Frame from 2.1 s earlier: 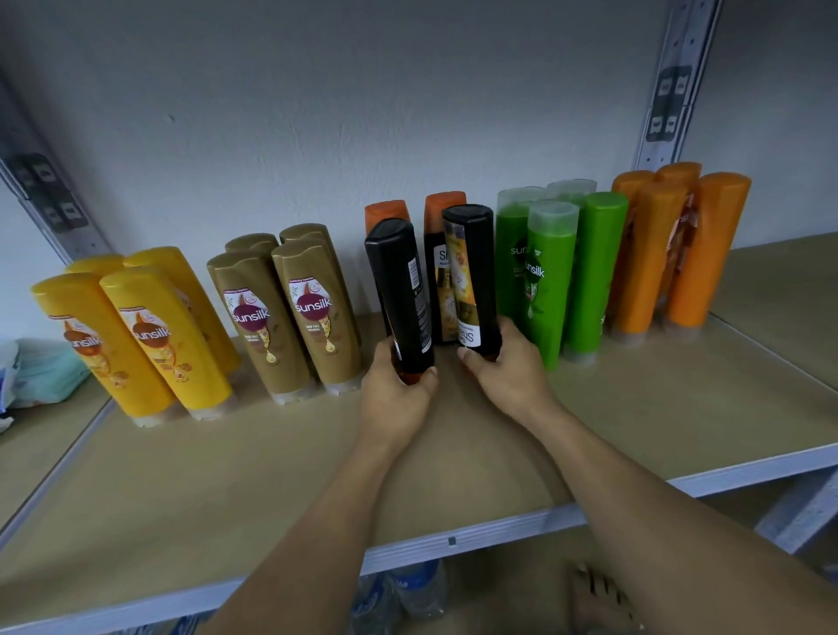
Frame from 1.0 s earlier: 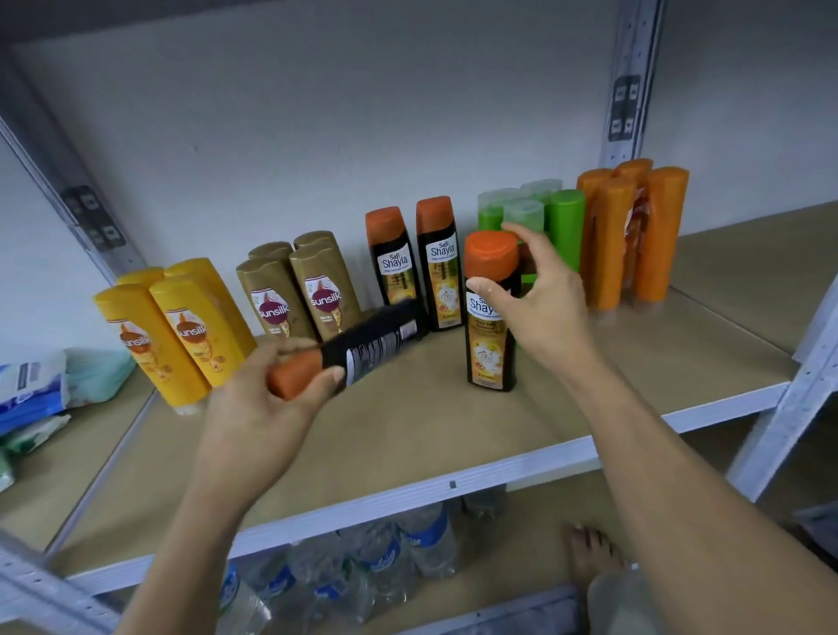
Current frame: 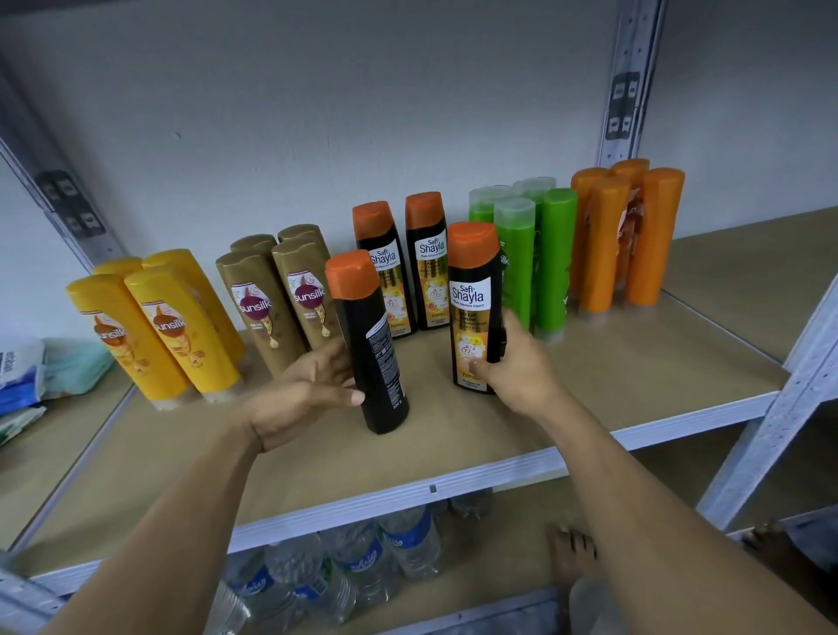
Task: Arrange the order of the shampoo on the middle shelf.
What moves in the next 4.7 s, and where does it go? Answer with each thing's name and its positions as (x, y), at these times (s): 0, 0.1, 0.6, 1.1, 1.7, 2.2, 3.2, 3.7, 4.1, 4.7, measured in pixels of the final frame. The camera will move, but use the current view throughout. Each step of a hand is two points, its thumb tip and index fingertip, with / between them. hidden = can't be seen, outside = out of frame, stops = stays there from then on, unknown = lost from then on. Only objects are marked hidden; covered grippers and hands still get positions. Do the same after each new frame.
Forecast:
black Safi Shayla bottle with orange cap: (369, 344) (370, 344) (376, 328) (384, 325) (393, 303) (388, 289) stops
black Safi Shayla bottle with orange cap: (475, 309) (475, 308) (472, 308) (463, 308) (448, 293) (443, 277) stops
green Sunsilk shampoo bottle: (516, 262) (516, 262) (516, 262) (516, 262) (516, 262) (516, 262) (516, 262) (516, 262) (591, 252) (551, 258)
green Sunsilk shampoo bottle: (554, 264) (554, 264) (554, 264) (554, 264) (554, 264) (554, 264) (554, 264) (554, 264) (561, 261) (612, 259)
left hand: (366, 404)/(378, 340) (370, 413)/(386, 349) (410, 387)/(387, 338) (408, 391)/(379, 351) (420, 359)/(384, 338) (414, 341)/(383, 322) (412, 340)/(368, 317) (502, 341)/(486, 317) (527, 334)/(497, 298) (526, 337)/(491, 302)
right hand: (467, 363)/(481, 313) (467, 363)/(481, 313) (461, 360)/(478, 311) (450, 370)/(473, 332) (446, 351)/(459, 313) (445, 330)/(458, 295) (438, 336)/(456, 304) (568, 323)/(573, 312) (544, 327)/(575, 289) (597, 326)/(622, 289)

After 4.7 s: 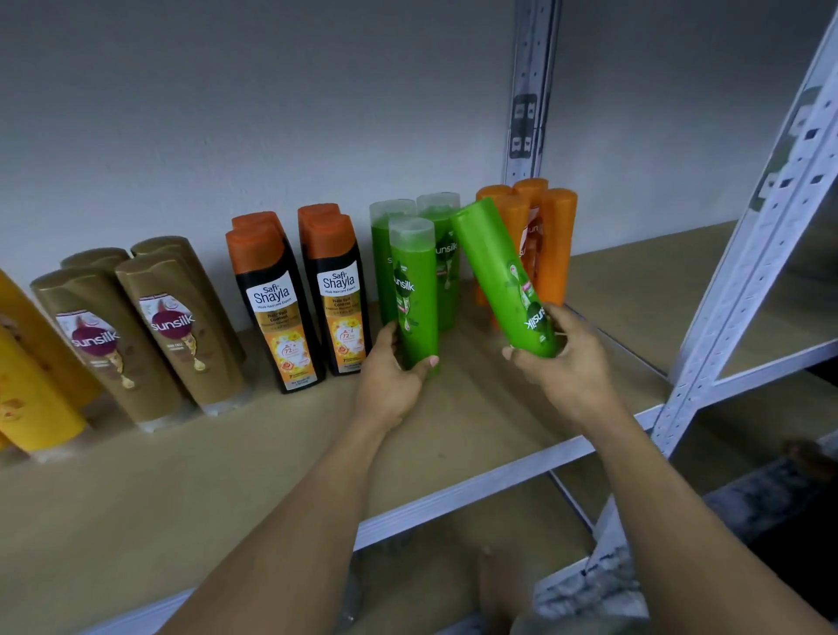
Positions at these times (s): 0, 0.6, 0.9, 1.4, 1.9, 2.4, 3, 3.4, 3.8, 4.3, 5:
green Sunsilk shampoo bottle: (507, 283) (517, 289) (491, 315) (487, 310) (473, 293) (468, 287) (456, 280) stops
orange Sunsilk bottle: (516, 229) (516, 229) (516, 229) (516, 229) (516, 229) (516, 229) (516, 229) (516, 229) (516, 229) (516, 229) (524, 262)
left hand: (436, 359)/(400, 322) (442, 365)/(405, 324) (439, 366)/(404, 325) (427, 365)/(401, 321) (430, 353)/(398, 319) (428, 344)/(392, 321) (430, 339)/(395, 325) (431, 335)/(395, 327) (427, 335)/(392, 326) (417, 338)/(390, 323) (524, 327)/(497, 300)
right hand: (501, 349)/(524, 310) (543, 295)/(524, 204) (506, 291)/(449, 230) (464, 365)/(504, 323) (468, 349)/(486, 317) (455, 337)/(483, 308) (462, 331)/(473, 292) (465, 329)/(472, 294) (464, 326)/(470, 298) (466, 326)/(473, 308) (527, 307)/(561, 280)

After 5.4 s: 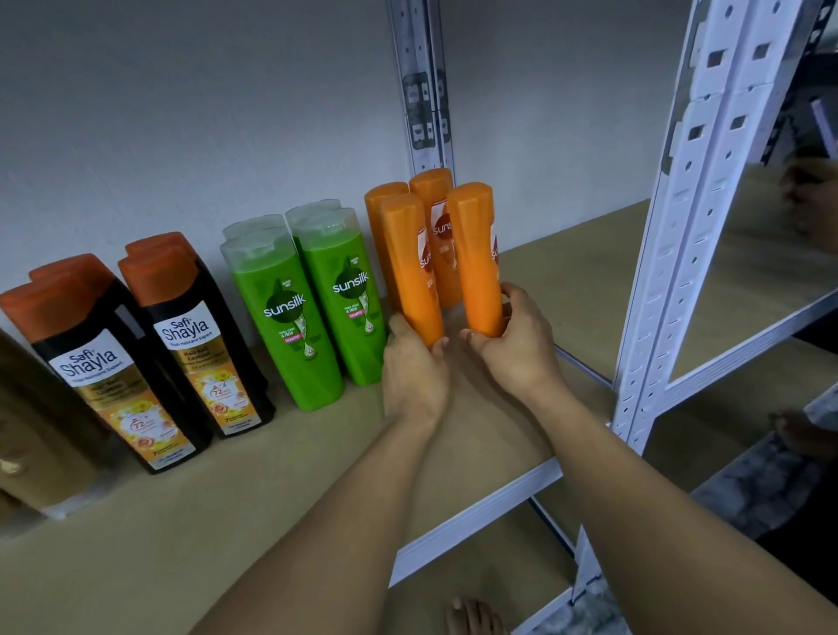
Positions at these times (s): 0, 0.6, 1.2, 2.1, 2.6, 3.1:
orange Sunsilk bottle: (478, 264) (484, 270) (479, 270) (466, 253) stops
right hand: (460, 326)/(497, 286) (469, 340)/(495, 288) (470, 330)/(499, 291) (473, 309)/(487, 280) stops

